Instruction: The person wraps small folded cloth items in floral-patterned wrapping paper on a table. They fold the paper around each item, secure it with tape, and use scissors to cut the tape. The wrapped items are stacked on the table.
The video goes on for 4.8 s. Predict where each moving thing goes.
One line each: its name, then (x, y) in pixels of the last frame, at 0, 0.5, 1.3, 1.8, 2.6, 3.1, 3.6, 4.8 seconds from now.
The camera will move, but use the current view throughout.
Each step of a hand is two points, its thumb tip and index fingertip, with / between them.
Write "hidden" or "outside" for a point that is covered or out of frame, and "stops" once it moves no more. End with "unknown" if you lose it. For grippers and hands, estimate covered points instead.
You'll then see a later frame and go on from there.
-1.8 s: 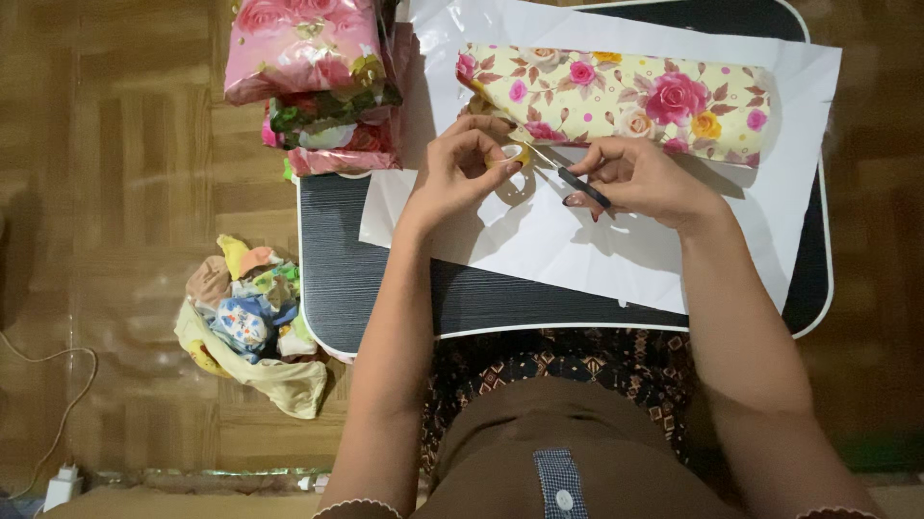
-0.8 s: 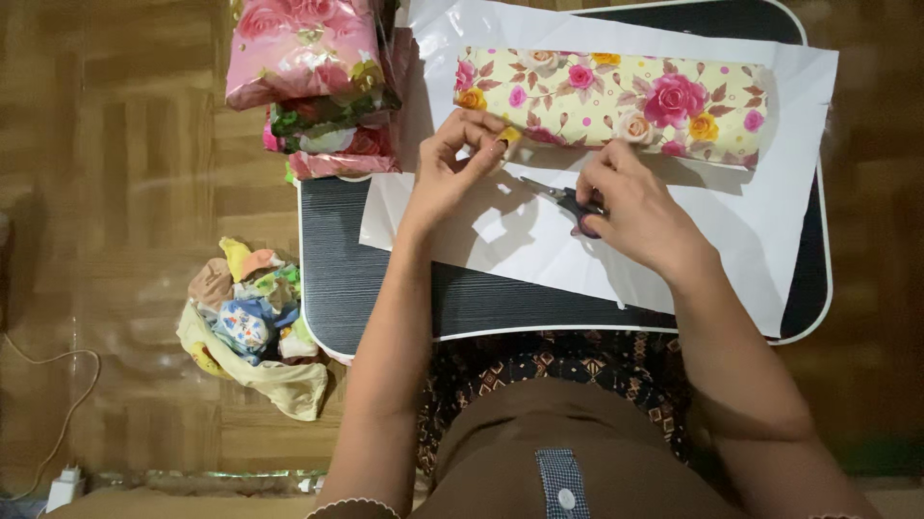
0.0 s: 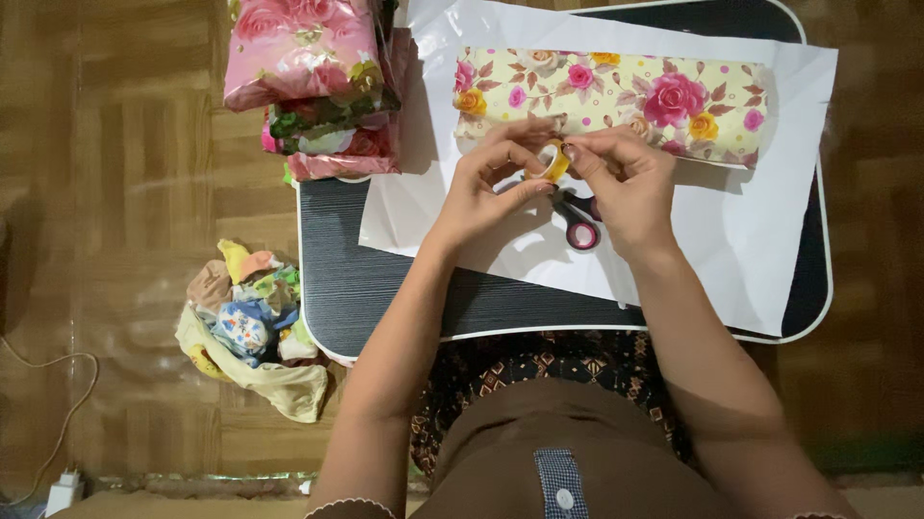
cream floral-wrapped package: (611, 105) (611, 105) (600, 105) (598, 102) (601, 103) (597, 102) (568, 54) (565, 74)
yellowish tape roll: (550, 161) (562, 151) (663, 213) (658, 197) (663, 179) (663, 179) (640, 137) (580, 153)
black and pink scissors: (572, 215) (572, 215) (572, 215) (572, 215) (572, 215) (572, 215) (572, 215) (611, 229)
left hand: (551, 187)/(543, 178) (564, 172)/(547, 165) (652, 151)/(671, 87) (638, 151)/(654, 82) (635, 151)/(651, 86) (633, 151)/(648, 89) (609, 152)/(622, 122) (578, 176)/(582, 136)
right hand: (575, 149)/(569, 141) (610, 139)/(602, 137) (677, 177)/(681, 175) (662, 158)/(668, 146) (665, 152)/(700, 131) (691, 133)/(710, 120) (646, 173)/(670, 163) (630, 255)/(615, 217)

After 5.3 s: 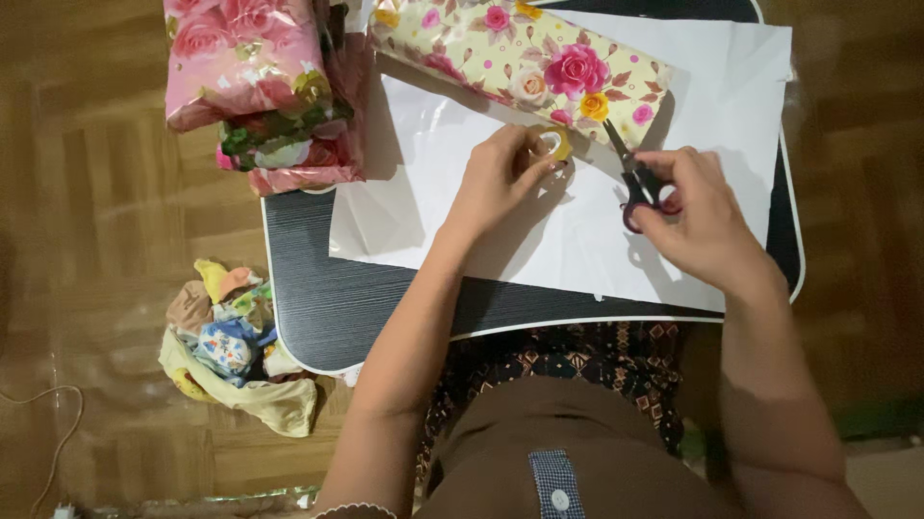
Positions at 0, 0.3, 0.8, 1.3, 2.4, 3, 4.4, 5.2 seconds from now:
yellowish tape roll: (549, 146) (542, 152) (542, 155) (542, 156) (540, 156) (539, 158) (484, 164) (472, 194)
black and pink scissors: (635, 177) (620, 193) (598, 185) (593, 178) (596, 180) (594, 182) (572, 208) (570, 284)
left hand: (552, 165)/(537, 154) (545, 178)/(533, 157) (541, 184)/(530, 161) (540, 184)/(531, 159) (539, 188)/(529, 159) (538, 187)/(527, 161) (486, 192)/(476, 173) (479, 114)/(457, 68)
right hand: (633, 213)/(636, 160) (641, 223)/(617, 170) (609, 218)/(625, 183) (603, 208)/(627, 167) (613, 204)/(627, 177) (612, 204)/(625, 179) (588, 239)/(598, 215) (578, 160)/(597, 110)

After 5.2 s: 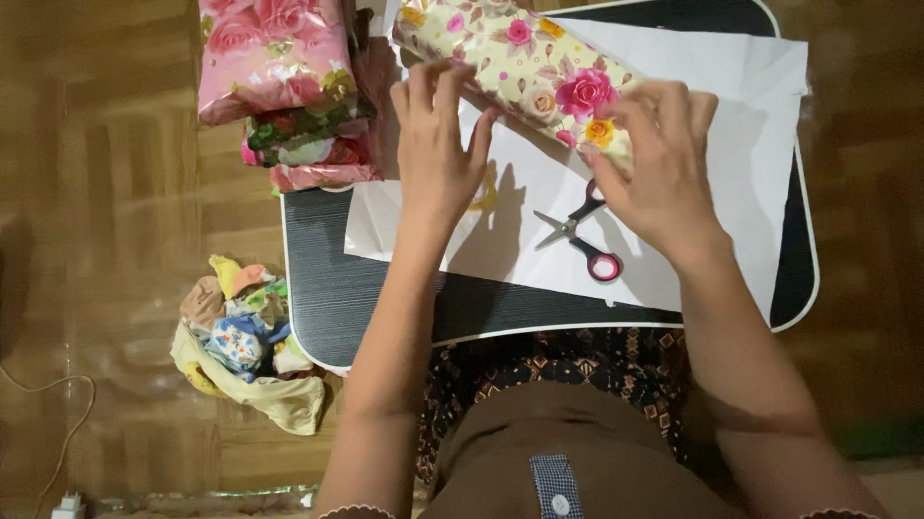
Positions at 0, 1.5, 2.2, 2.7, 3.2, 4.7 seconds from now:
cream floral-wrapped package: (528, 75) (515, 123) (524, 136) (522, 153) (531, 157) (519, 188)
left hand: (490, 116)/(469, 71) (507, 94)/(476, 62) (507, 98)/(467, 40) (490, 99)/(463, 36) (515, 110)/(489, 37) (501, 96)/(499, 61)
right hand: (588, 163)/(608, 113) (553, 100)/(555, 77) (562, 98)/(580, 37) (558, 127)/(571, 39) (561, 127)/(561, 54) (551, 115)/(533, 113)

